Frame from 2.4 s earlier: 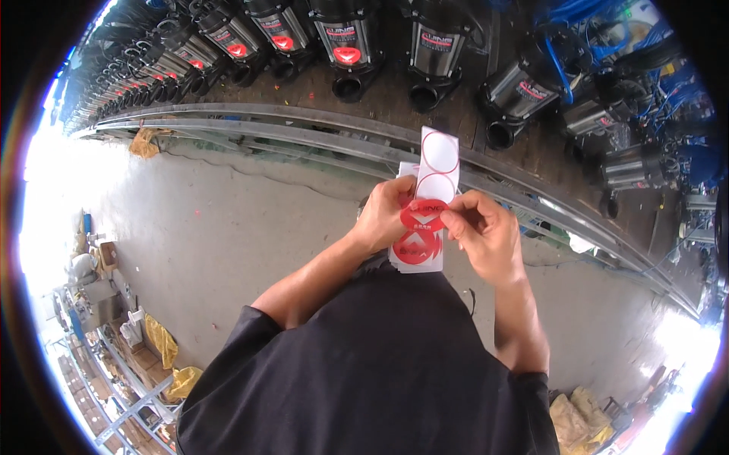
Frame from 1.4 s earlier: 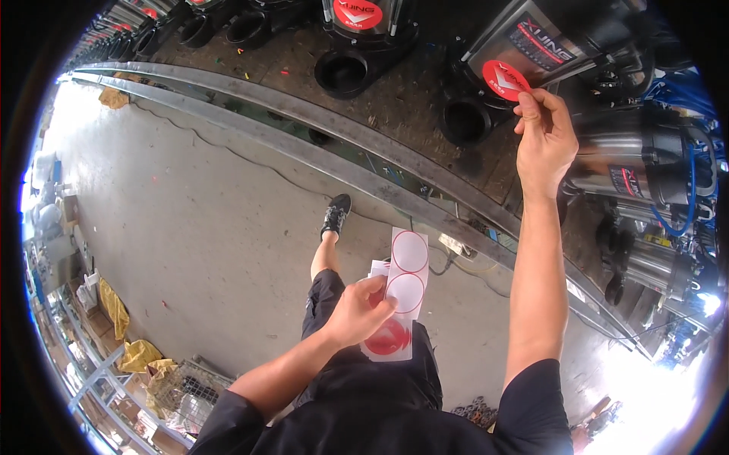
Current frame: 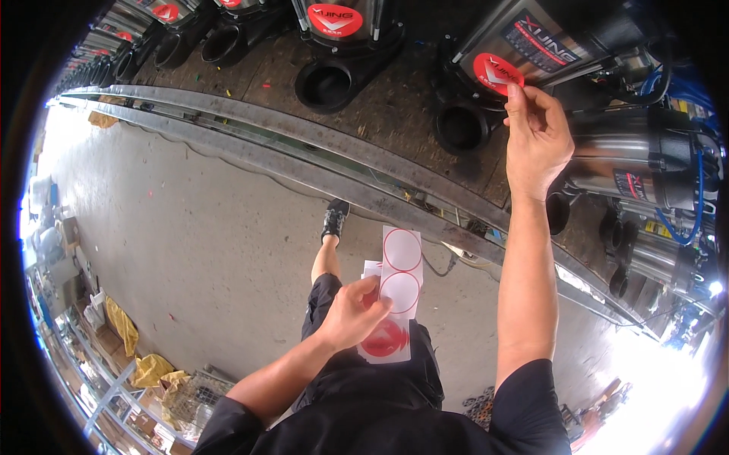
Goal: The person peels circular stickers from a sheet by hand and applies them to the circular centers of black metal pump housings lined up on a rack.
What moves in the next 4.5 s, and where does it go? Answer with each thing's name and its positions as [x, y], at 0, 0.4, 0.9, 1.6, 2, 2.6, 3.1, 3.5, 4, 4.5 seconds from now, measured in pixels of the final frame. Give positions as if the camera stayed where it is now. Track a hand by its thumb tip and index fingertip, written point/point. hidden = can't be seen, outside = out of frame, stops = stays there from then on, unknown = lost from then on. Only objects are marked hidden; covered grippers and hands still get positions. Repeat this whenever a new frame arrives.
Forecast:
stack of sticker sheets: [382, 324] [384, 330] [440, 364] [478, 413] [489, 398] [489, 342] [505, 368] [522, 385] [526, 390] [538, 400]
round red sticker: hidden hidden hidden [492, 397] [531, 370] [573, 325] [567, 335] [563, 397] [544, 391] [541, 409]
round red sticker: hidden hidden [445, 375] [477, 422] [502, 406] [529, 364] [533, 375] [530, 403] [574, 358] [570, 382]
white sticker backing sheet: [400, 271] [405, 271] [482, 289] [514, 375] hidden hidden hidden hidden hidden hidden
white sticker backing sheet: hidden hidden hidden [484, 410] [514, 389] [553, 343] [550, 355] [548, 399] [557, 376] [556, 396]
left hand: [391, 300]/[372, 308] [391, 300]/[381, 302] [456, 336]/[438, 336] [487, 408]/[500, 389] [504, 408]/[518, 353] [504, 331]/[518, 285] [523, 371]/[521, 343] [533, 388]/[536, 369] [550, 379]/[548, 363] [560, 389]/[548, 389]
right hand: [508, 90]/[518, 93] [535, 103]/[542, 119] [487, 353]/[482, 343] [507, 391]/[519, 365] [496, 410]/[496, 382] [534, 361]/[543, 339] [539, 376]/[579, 344] [575, 400]/[580, 386] [562, 389]/[569, 377] [548, 405]/[565, 400]

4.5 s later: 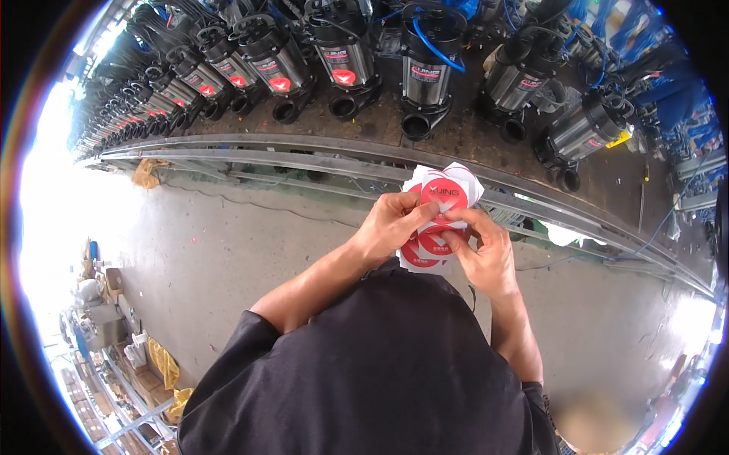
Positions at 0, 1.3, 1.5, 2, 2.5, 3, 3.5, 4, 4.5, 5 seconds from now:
stack of sticker sheets: [426, 225] [426, 234] [425, 233] [423, 225] [422, 223] [416, 212] [418, 210] [416, 203] [413, 211] [412, 254]
round red sticker: [439, 238] [438, 240] [437, 238] [436, 234] [437, 228] [424, 197] [416, 210] [411, 200] [412, 196] [425, 102]
round red sticker: [443, 197] [446, 205] [444, 202] [444, 193] [431, 178] [427, 173] [428, 175] [427, 169] [418, 177] [412, 232]
white sticker backing sheet: [443, 218] [444, 224] [443, 223] [442, 215] [437, 201] [428, 199] [428, 199] [428, 192] [423, 198] [417, 247]
left hand: [434, 204]/[438, 219] [436, 218]/[434, 222] [435, 210]/[429, 221] [435, 199]/[428, 213] [431, 200]/[437, 202] [426, 203]/[421, 201] [427, 203]/[424, 200] [427, 203]/[424, 195] [420, 203]/[415, 204] [415, 247]/[407, 253]
right hand: [448, 236]/[449, 215] [450, 232]/[441, 229] [451, 230]/[443, 229] [451, 229]/[445, 225] [450, 222]/[449, 220] [432, 199]/[440, 181] [435, 203]/[438, 185] [437, 199]/[438, 200] [437, 198]/[441, 196] [441, 108]/[445, 107]

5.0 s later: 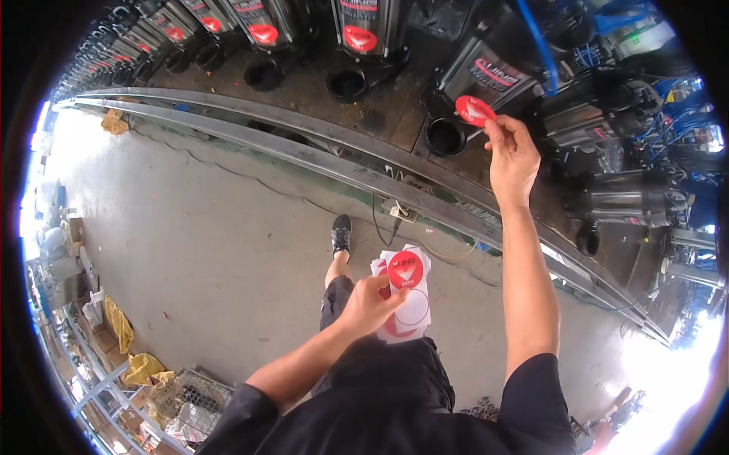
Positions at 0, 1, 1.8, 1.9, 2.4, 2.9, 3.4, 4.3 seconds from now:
stack of sticker sheets: [400, 298] [398, 288] [398, 286] [398, 286] [410, 275] [454, 334] [482, 360] [502, 299]
round red sticker: [475, 111] [464, 97] stops
round red sticker: [404, 270] [404, 264] [404, 261] [404, 261] [414, 238] [496, 299] [516, 331] [535, 261]
white sticker backing sheet: [408, 290] [406, 282] [406, 280] [406, 280] [420, 262] [481, 322] [502, 350] [524, 286]
left hand: [406, 291]/[394, 293] [405, 284]/[399, 286] [404, 280]/[398, 283] [404, 280]/[397, 283] [415, 262]/[408, 271] [470, 330]/[462, 316] [499, 352]/[494, 338] [524, 286]/[518, 273]
right hand: [489, 122]/[492, 121] [482, 109]/[486, 108] [476, 104]/[489, 108] [477, 104]/[493, 110] [484, 222]/[485, 221] [488, 330]/[504, 306] [505, 355]/[519, 347] [538, 286]/[541, 282]

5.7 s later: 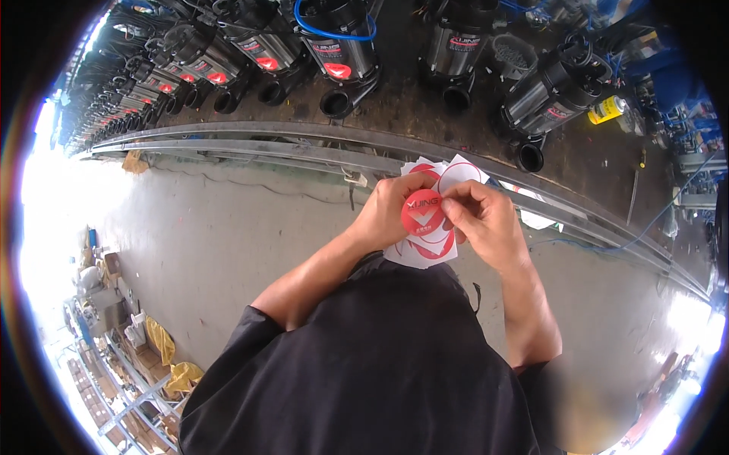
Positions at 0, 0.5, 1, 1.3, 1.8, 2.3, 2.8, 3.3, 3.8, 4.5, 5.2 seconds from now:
stack of sticker sheets: [419, 222] [411, 234] [381, 245] [392, 236] [404, 249] [404, 234] [409, 201] [413, 220] [411, 226] [406, 229] [403, 226]
round red sticker: [423, 212] [466, 131] [443, 81] [422, 84] [431, 67] [386, 105] [382, 170] [420, 76] [419, 73] [420, 70] [421, 64]
white sticker backing sheet: [451, 198] [425, 214] [392, 230] [405, 220] [416, 236] [412, 216] [423, 178] [422, 205] [420, 215] [417, 217] [413, 214]
left hand: [431, 210]/[430, 187] [413, 220]/[410, 208] [381, 233]/[377, 226] [394, 222]/[391, 216] [408, 239]/[403, 235] [402, 219]/[400, 215] [419, 194]/[410, 178] [413, 210]/[408, 206] [411, 218]/[407, 213] [408, 220]/[404, 216] [407, 220]/[401, 216]
right hand: [446, 204]/[445, 202] [479, 136]/[479, 133] [457, 93]/[459, 89] [438, 100]/[440, 98] [465, 83]/[470, 81] [451, 127]/[456, 122] [420, 190]/[425, 191] [461, 78]/[466, 76] [457, 73]/[462, 71] [458, 70]/[462, 69] [456, 68]/[469, 68]

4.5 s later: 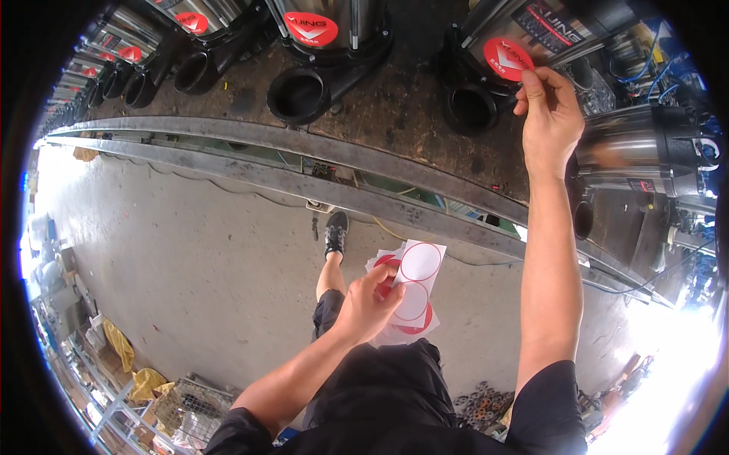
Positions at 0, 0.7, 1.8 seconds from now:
stack of sticker sheets: [399, 298] [396, 295] [490, 356]
round red sticker: [508, 59] [509, 47] [591, 107]
white sticker backing sheet: [415, 281] [410, 278] [555, 325]
left hand: [403, 287]/[395, 276] [402, 288]/[392, 279] [494, 348]/[497, 336]
right hand: [525, 72]/[527, 70] [519, 66]/[535, 71] [548, 340]/[543, 335]

